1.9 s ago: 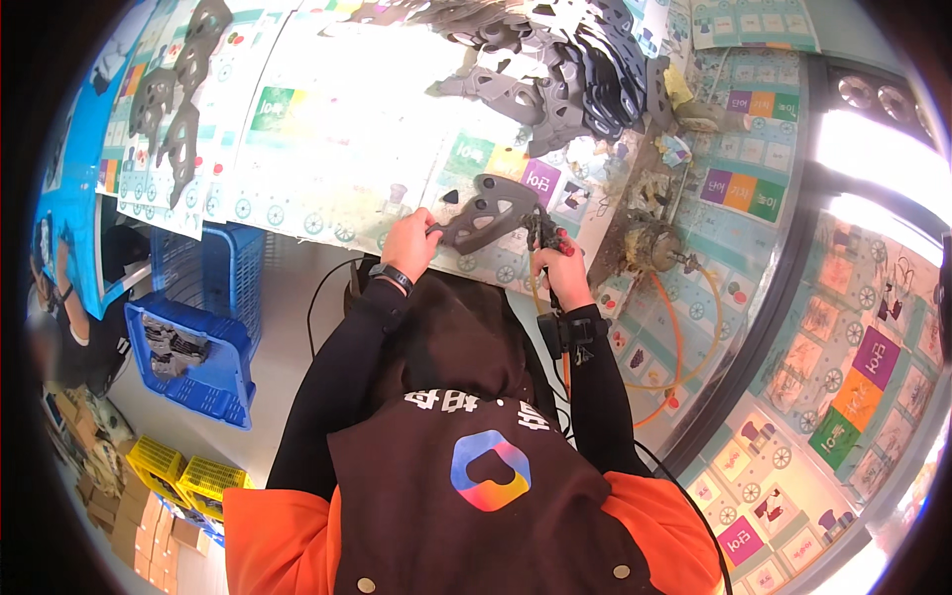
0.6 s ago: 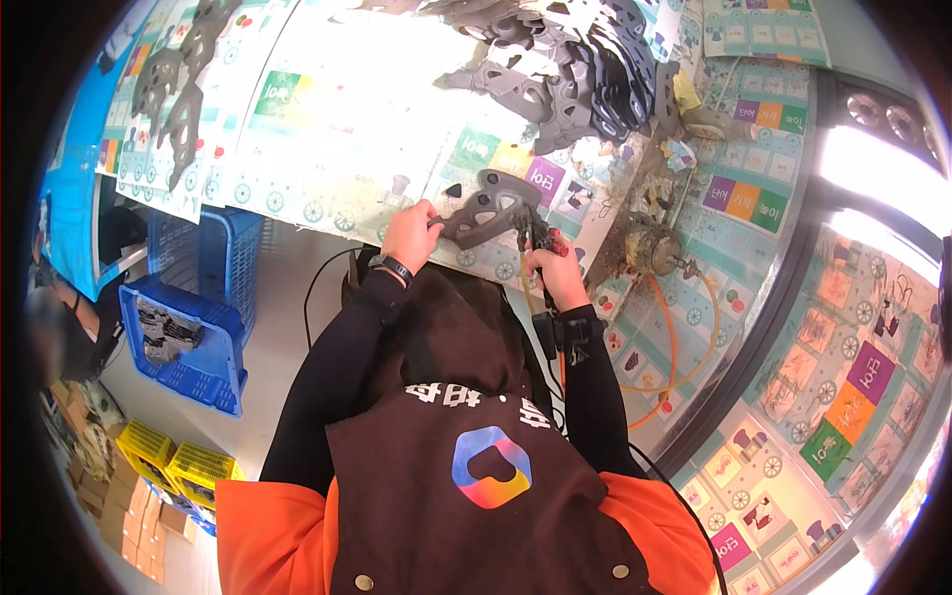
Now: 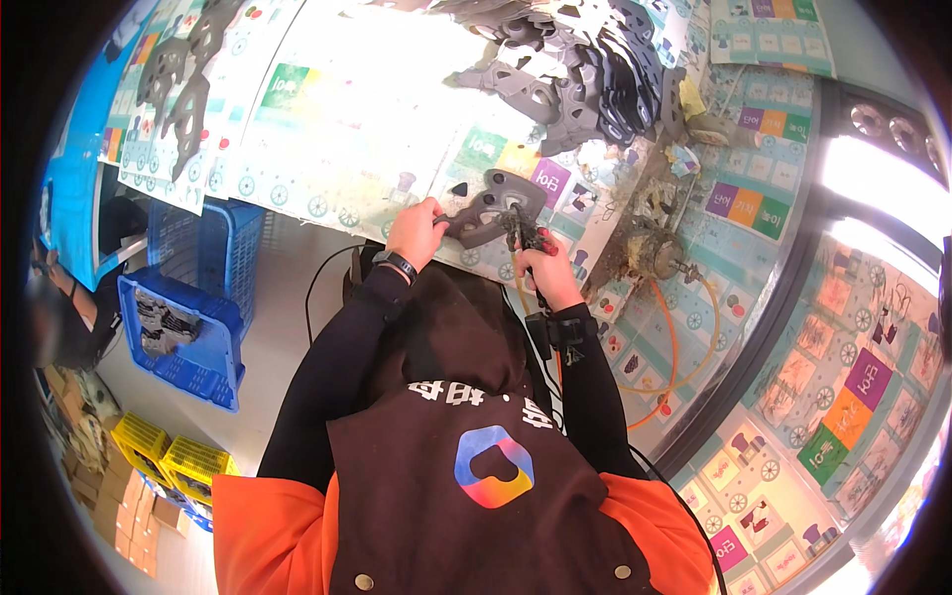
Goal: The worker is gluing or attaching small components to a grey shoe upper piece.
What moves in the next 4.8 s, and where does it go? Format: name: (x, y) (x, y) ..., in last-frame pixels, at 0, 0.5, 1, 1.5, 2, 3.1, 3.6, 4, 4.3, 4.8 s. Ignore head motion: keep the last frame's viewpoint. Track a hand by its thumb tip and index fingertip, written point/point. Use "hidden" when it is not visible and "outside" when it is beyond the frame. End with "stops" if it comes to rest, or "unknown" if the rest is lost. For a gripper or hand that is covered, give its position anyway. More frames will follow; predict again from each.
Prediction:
glue spray gun with hose: (527, 235) (515, 242) (508, 243) (547, 242) (593, 246) (568, 267) (509, 254) (499, 249) (496, 246) (511, 242)
grey shoe upper piece: (495, 207) (495, 207) (498, 209) (478, 194) (220, 41) (214, 35) stops
grey shoe upper piece: (507, 83) (507, 83) (507, 83) (507, 83) (507, 83) (521, 187) (496, 199) stops
left hand: (444, 223)/(436, 215) (447, 224)/(438, 216) (450, 225)/(441, 217) (440, 200)/(435, 195) (234, 86)/(212, 94) (445, 195)/(436, 205) (441, 221)/(429, 221) stops
right hand: (523, 257)/(520, 245) (516, 268)/(512, 257) (507, 263)/(504, 252) (545, 272)/(535, 244) (586, 277)/(578, 250) (562, 296)/(558, 272) (511, 277)/(503, 263) (503, 269)/(498, 259) (499, 267)/(493, 258) (511, 264)/(507, 254)

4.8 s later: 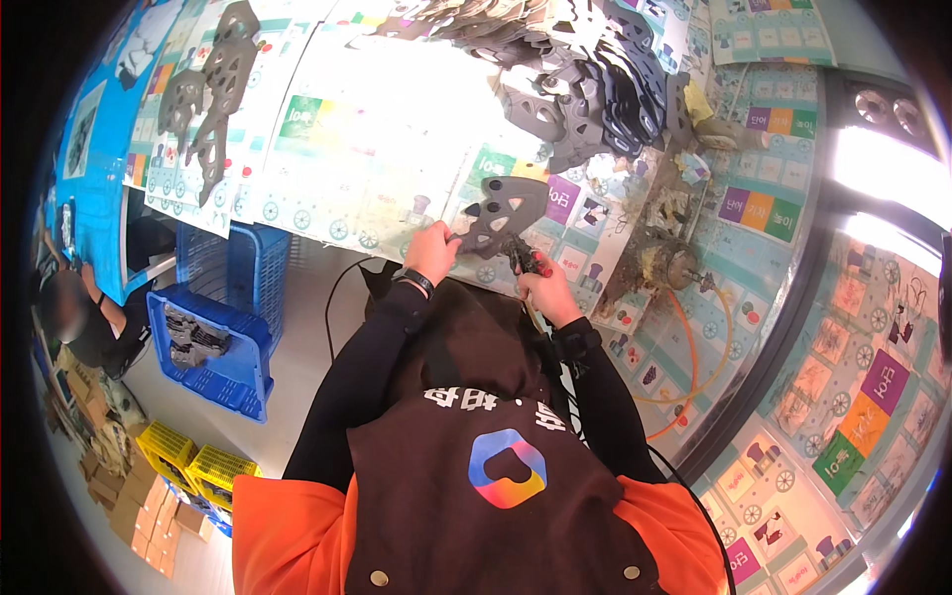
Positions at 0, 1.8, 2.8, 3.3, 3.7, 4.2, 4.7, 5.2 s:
glue spray gun with hose: (524, 259) (557, 225) (546, 238) (528, 242) (522, 249) (518, 251) (549, 261) (595, 258)
grey shoe upper piece: (503, 213) hidden (500, 213) (500, 213) (498, 214) (497, 213) (495, 213) (196, 110)
right hand: (524, 280)/(520, 271) (551, 251)/(549, 239) (542, 264)/(540, 252) (524, 265)/(521, 254) (523, 275)/(520, 263) (518, 277)/(514, 266) (537, 283)/(533, 254) (587, 281)/(587, 253)

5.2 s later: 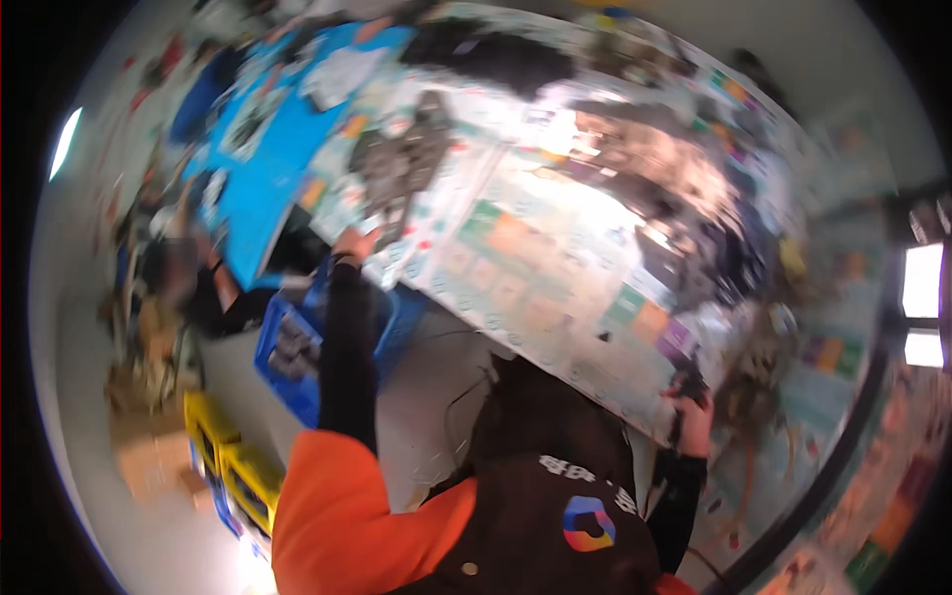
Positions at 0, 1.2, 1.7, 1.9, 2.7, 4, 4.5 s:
glue spray gun with hose: (689, 381) (650, 391) (627, 385) (623, 387) (616, 383) (655, 371) (662, 365)
grey shoe upper piece: (660, 265) (627, 339) stops
left hand: (379, 231)/(357, 237) (574, 344)/(571, 354) (582, 352)/(569, 356) stops
right hand: (680, 400)/(683, 377) (647, 416)/(643, 397) (625, 408)/(620, 393) (622, 407)/(616, 395) (616, 402)/(613, 394) (647, 390)/(647, 381) (655, 383)/(654, 373)

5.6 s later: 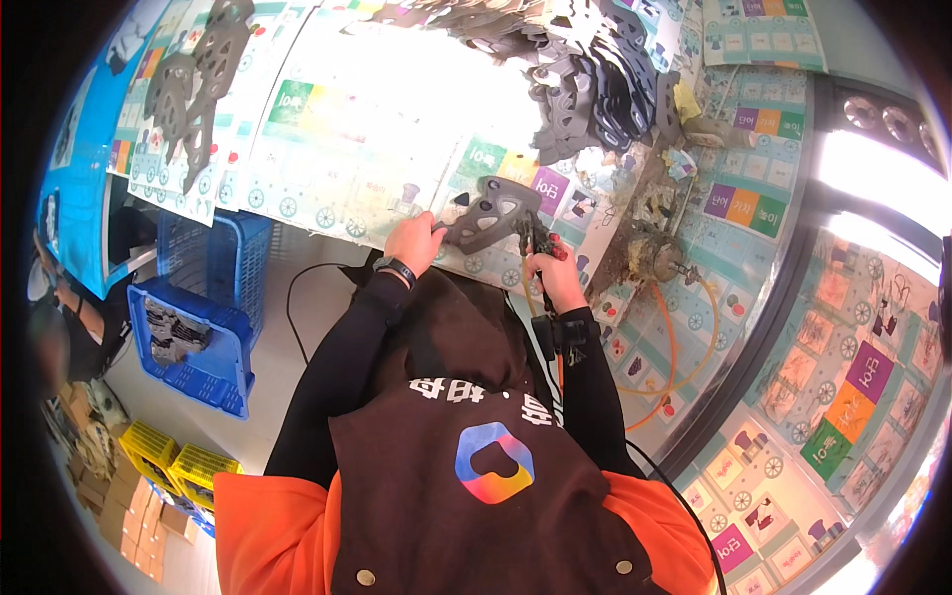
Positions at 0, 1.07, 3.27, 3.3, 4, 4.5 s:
glue spray gun with hose: (537, 235) (515, 245) (590, 261) (590, 258) (558, 210) (583, 222)
grey shoe upper piece: (492, 213) (490, 212) (185, 101) stops
left hand: (444, 229)/(428, 230) (444, 230)/(430, 231) (314, 218)/(316, 225) (313, 215)/(316, 223) (271, 299)/(250, 292) (164, 265)/(110, 271)
right hand: (533, 260)/(530, 251) (513, 271)/(510, 260) (586, 291)/(582, 259) (588, 292)/(585, 259) (565, 235)/(556, 212) (582, 248)/(578, 226)

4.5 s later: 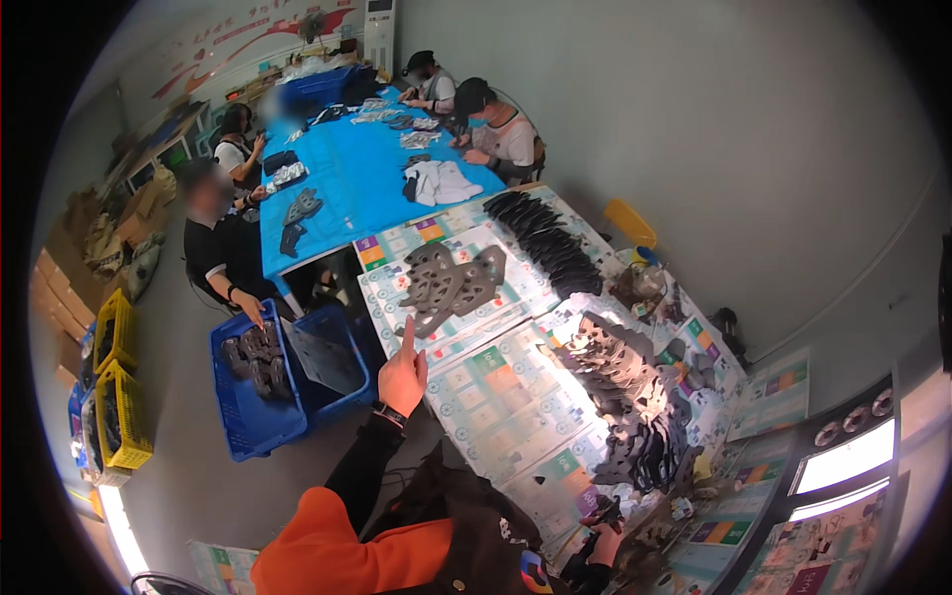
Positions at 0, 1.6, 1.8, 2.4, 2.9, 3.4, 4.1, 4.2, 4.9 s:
glue spray gun with hose: (605, 513) (602, 535) (592, 521) (595, 500) (594, 501) (590, 493) (572, 473) (582, 474) (593, 460)
grey shoe upper piece: (433, 286) (433, 286) (433, 286) (438, 281) (393, 269) (354, 227) hidden hidden hidden
printed picture board: (448, 292) (448, 292) (446, 290) (439, 280) (406, 263) (364, 222) (351, 149) stops
printed picture board: (326, 353) (326, 353) (326, 353) (326, 353) (326, 353) (326, 353) (326, 353) (326, 353) (318, 315)
left hand: (421, 358)/(407, 321) (417, 358)/(413, 362) (416, 355)/(411, 359) (419, 339)/(418, 339) (360, 339)/(365, 333) (327, 296)/(330, 290) (290, 337)/(286, 340) (298, 372)/(288, 376) (305, 396)/(307, 403)
right hand: (598, 527)/(601, 515) (588, 548)/(600, 534) (583, 537)/(595, 524) (588, 514)/(595, 501) (587, 516)/(594, 504) (584, 505)/(593, 494) (573, 490)/(575, 478) (573, 487)/(571, 479) (594, 470)/(594, 468)

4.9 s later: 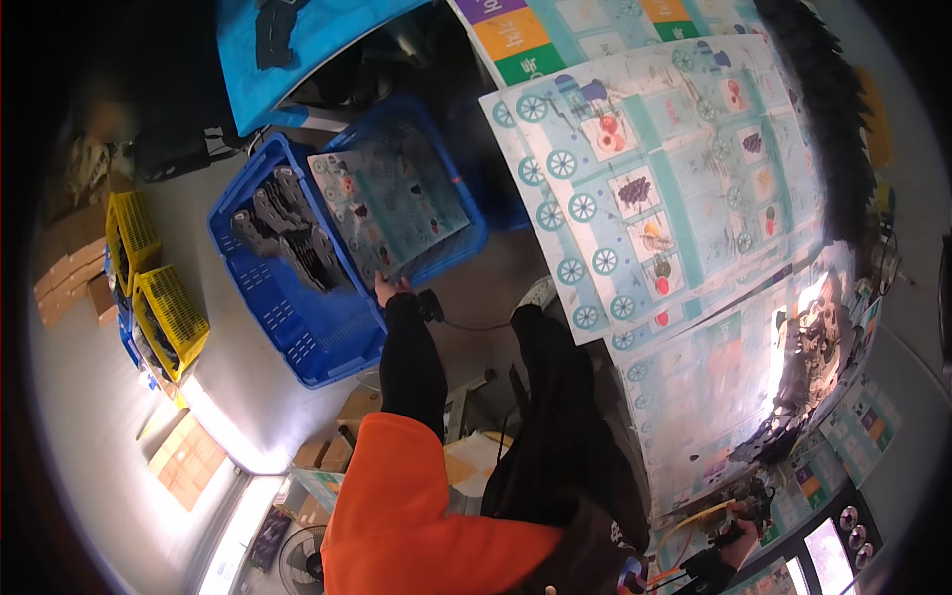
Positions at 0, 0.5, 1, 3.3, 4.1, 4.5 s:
glue spray gun with hose: (750, 506) (753, 500) (773, 516) (697, 551) (704, 543) (702, 537)
grey shoe upper piece: hidden hidden hidden (762, 491) (761, 454) (763, 464)
printed picture board: (390, 205) (387, 202) (258, 377) (800, 368) stops
left hand: (386, 265)/(390, 267) (395, 240)/(386, 241) (250, 463)/(216, 418) (745, 445)/(769, 427) (743, 431)/(733, 426) (749, 440)/(745, 439)
right hand: (744, 527)/(745, 511) (745, 521)/(745, 505) (759, 522)/(766, 506) (687, 557)/(692, 547) (692, 554)/(698, 543) (693, 546)/(699, 534)

